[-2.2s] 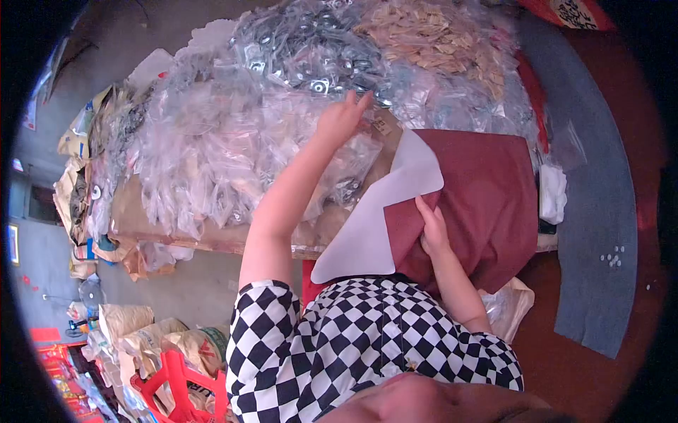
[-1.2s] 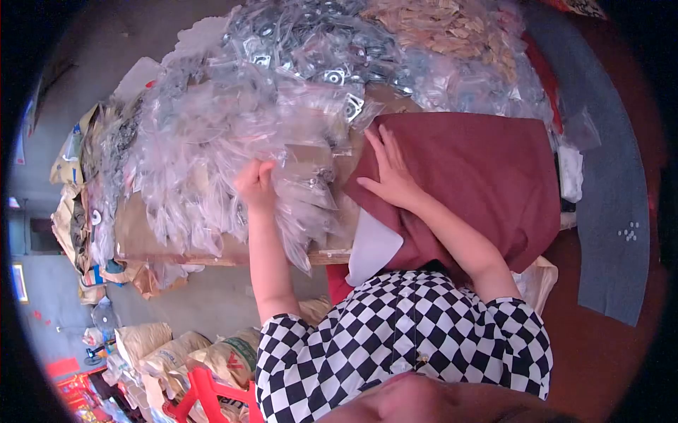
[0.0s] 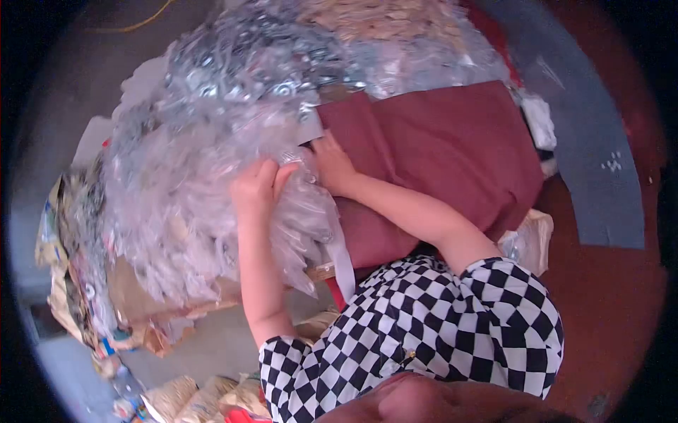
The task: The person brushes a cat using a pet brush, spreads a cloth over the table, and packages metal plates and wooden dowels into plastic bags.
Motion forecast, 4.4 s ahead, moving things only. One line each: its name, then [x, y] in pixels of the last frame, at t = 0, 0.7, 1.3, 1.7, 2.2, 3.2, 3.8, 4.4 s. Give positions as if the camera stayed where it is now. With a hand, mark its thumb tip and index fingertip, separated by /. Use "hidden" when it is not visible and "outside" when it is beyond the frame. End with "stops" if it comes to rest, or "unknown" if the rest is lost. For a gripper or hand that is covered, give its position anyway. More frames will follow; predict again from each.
maroon cloth with white backing: [424, 164] [448, 158] [455, 155] [444, 166] [444, 166] [438, 158] stops
heap of clear zip bags: [212, 206] [223, 198] [230, 198] stops
packet of square metal plates: hidden hidden hidden hidden hidden [323, 70] [396, 146] [410, 178]
left hand: [291, 165]/[271, 177] [383, 174]/[377, 147] [406, 193]/[385, 159] [403, 195]/[389, 160] [418, 213]/[414, 177] [405, 199]/[394, 170] [400, 155]/[386, 135] [398, 179]/[399, 170]
right hand: [310, 167]/[309, 144] [373, 173]/[361, 145] [481, 124]/[483, 100] [481, 116]/[483, 96] unknown

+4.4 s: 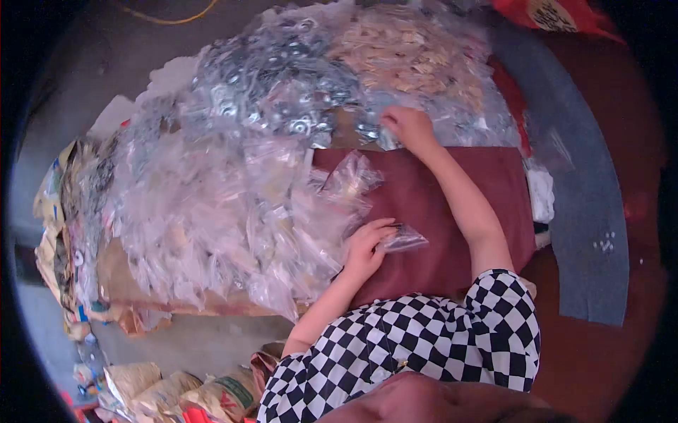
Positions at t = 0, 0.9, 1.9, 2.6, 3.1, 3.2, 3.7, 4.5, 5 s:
packet of square metal plates: [398, 240] [409, 233] [398, 235] [409, 237] [424, 226] [436, 211] [461, 210] [439, 175] [431, 152]
packet of wooden dowels: hidden hidden [412, 197] [394, 212] [404, 207] [420, 188] [452, 188] [416, 161] [410, 130]
clear zip bag: [353, 178] [353, 178] [353, 178] [353, 178] [353, 178] [353, 178] [364, 172] [415, 189] [413, 186]
left hand: [387, 238]/[389, 230] [400, 231]/[401, 220] [387, 216]/[390, 208] [404, 229]/[408, 221] [409, 230]/[421, 219] [417, 234]/[423, 214] [347, 171]/[356, 167] [400, 205]/[412, 199] [402, 197]/[412, 193]
right hand: [386, 120]/[386, 114] [505, 121]/[509, 118] [425, 200]/[426, 192] [419, 222]/[410, 210] [427, 233]/[418, 214] [433, 221]/[431, 196] [465, 208]/[465, 192] [452, 178]/[446, 150] [432, 159]/[435, 134]

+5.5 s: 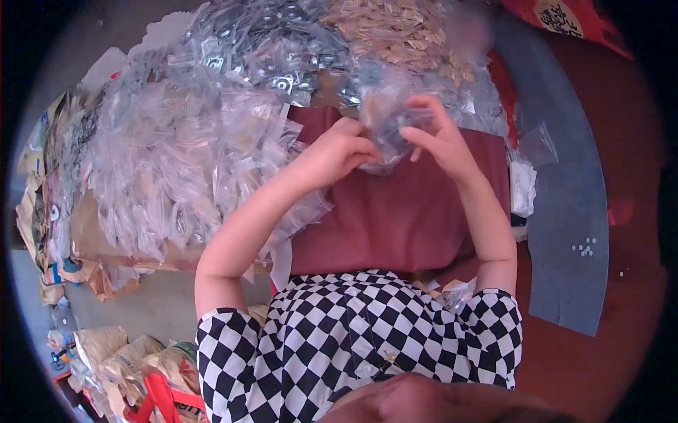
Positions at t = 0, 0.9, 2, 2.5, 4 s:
clear zip bag: [381, 153] [375, 158] [374, 148] [379, 148] [390, 218]
left hand: [366, 161]/[375, 156] [364, 160]/[382, 158] [361, 163]/[367, 146] [390, 154]/[386, 135] [370, 208]/[373, 203]
right hand: [409, 126]/[411, 102] [385, 155]/[382, 156] [397, 156]/[402, 151] [402, 152]/[405, 145] [402, 207]/[394, 193]

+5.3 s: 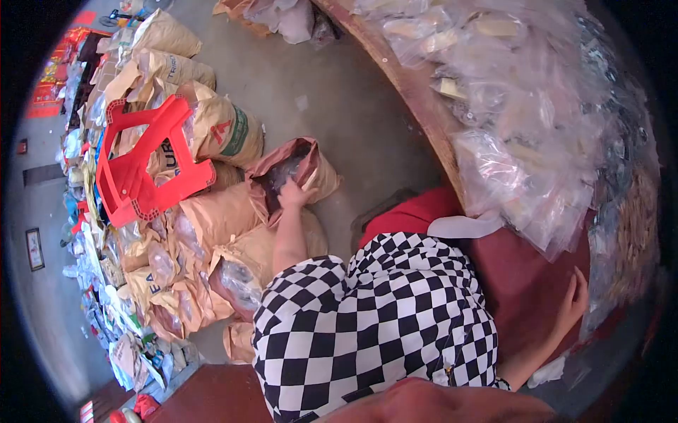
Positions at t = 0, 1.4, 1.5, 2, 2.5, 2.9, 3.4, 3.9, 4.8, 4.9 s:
open brown paper sack: [297, 178] [287, 174] [287, 172] [299, 164] [307, 172] [330, 185] stops
packet of square metal plates: hidden hidden hidden hidden hidden hidden hidden [617, 168] [558, 275] [559, 275]
left hand: [313, 189]/[292, 183] [302, 195]/[299, 199] [296, 188]/[290, 194] [278, 136]/[275, 154] [277, 136]/[274, 140] [280, 109]/[268, 101] [540, 304]/[549, 306] [549, 289]/[564, 288] [566, 272]/[567, 263] [567, 272]/[569, 260]
right hand: [575, 278]/[577, 269] [567, 253]/[571, 246] [567, 256]/[570, 248] [561, 274]/[561, 268] [569, 303]/[569, 298] [602, 196]/[601, 198] [619, 221]/[620, 221] [610, 170]/[616, 169] [610, 244]/[615, 242] [617, 252]/[620, 249]

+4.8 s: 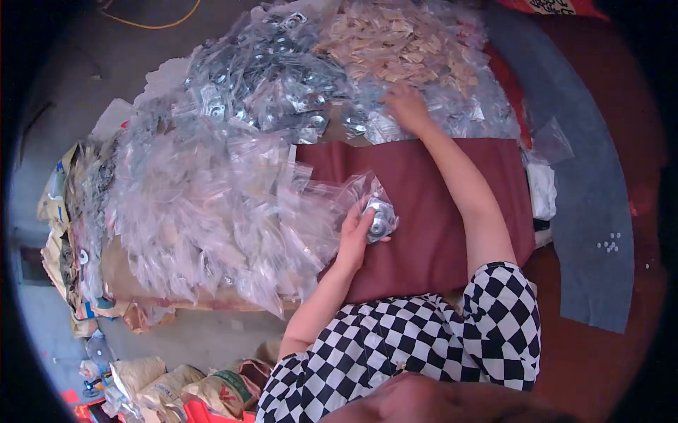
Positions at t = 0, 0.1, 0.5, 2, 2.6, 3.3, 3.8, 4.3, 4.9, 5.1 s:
packet of square metal plates: [378, 218] [378, 216] [381, 216] [385, 226] [390, 237] [419, 218] [418, 201] [373, 225] [347, 218] [349, 213]
packet of wooden dowels: hidden hidden hidden [454, 104] [384, 208] [406, 201] [402, 187] hidden hidden hidden
clear zip bag: hidden hidden hidden hidden [317, 240] [324, 241] [342, 243] [352, 232] [343, 243] [343, 241]
left hand: [373, 212]/[373, 198] [373, 211]/[371, 195] [367, 215]/[370, 194] [366, 216]/[373, 207] [382, 225]/[382, 208] [324, 244]/[336, 223] [321, 266]/[320, 260] [349, 255]/[361, 247] [340, 241]/[343, 234] [338, 239]/[341, 230]
right hand: [384, 106]/[383, 97] [391, 97]/[391, 90] [373, 187]/[369, 183] [459, 109]/[462, 113] [386, 223]/[376, 197] [422, 213]/[415, 206] [421, 196]/[417, 184] [365, 232]/[359, 213] [352, 221]/[334, 212] [353, 205]/[341, 192]

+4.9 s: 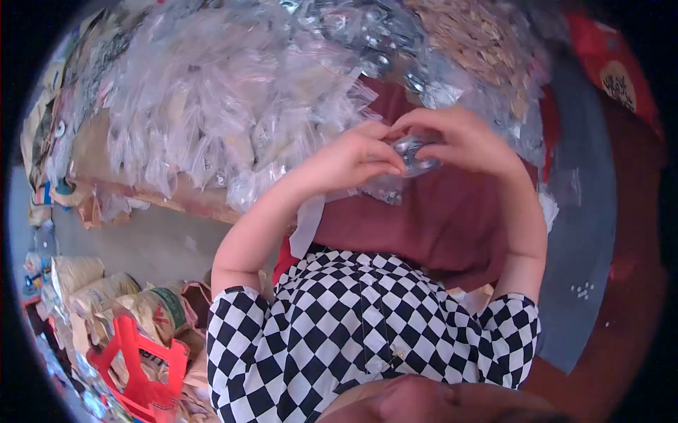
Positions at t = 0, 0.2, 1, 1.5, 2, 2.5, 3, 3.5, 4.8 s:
clear zip bag: [390, 182] [386, 180] [382, 194] [379, 194] [377, 188] [379, 191] [386, 193] [372, 188] [178, 317]
left hand: [393, 177]/[401, 171] [391, 174]/[398, 166] [393, 183]/[399, 177] [379, 197]/[392, 192] [362, 203]/[372, 183] [370, 210]/[364, 192] [391, 197]/[390, 185] [347, 173]/[347, 164] [163, 326]/[168, 325]
right hand: [419, 161]/[405, 142] [419, 147]/[412, 129] [403, 174]/[395, 168] [397, 209]/[382, 191] [406, 201]/[411, 197] [410, 199]/[410, 196] [413, 195]/[417, 190] [410, 204]/[414, 195] [407, 165]/[400, 157]

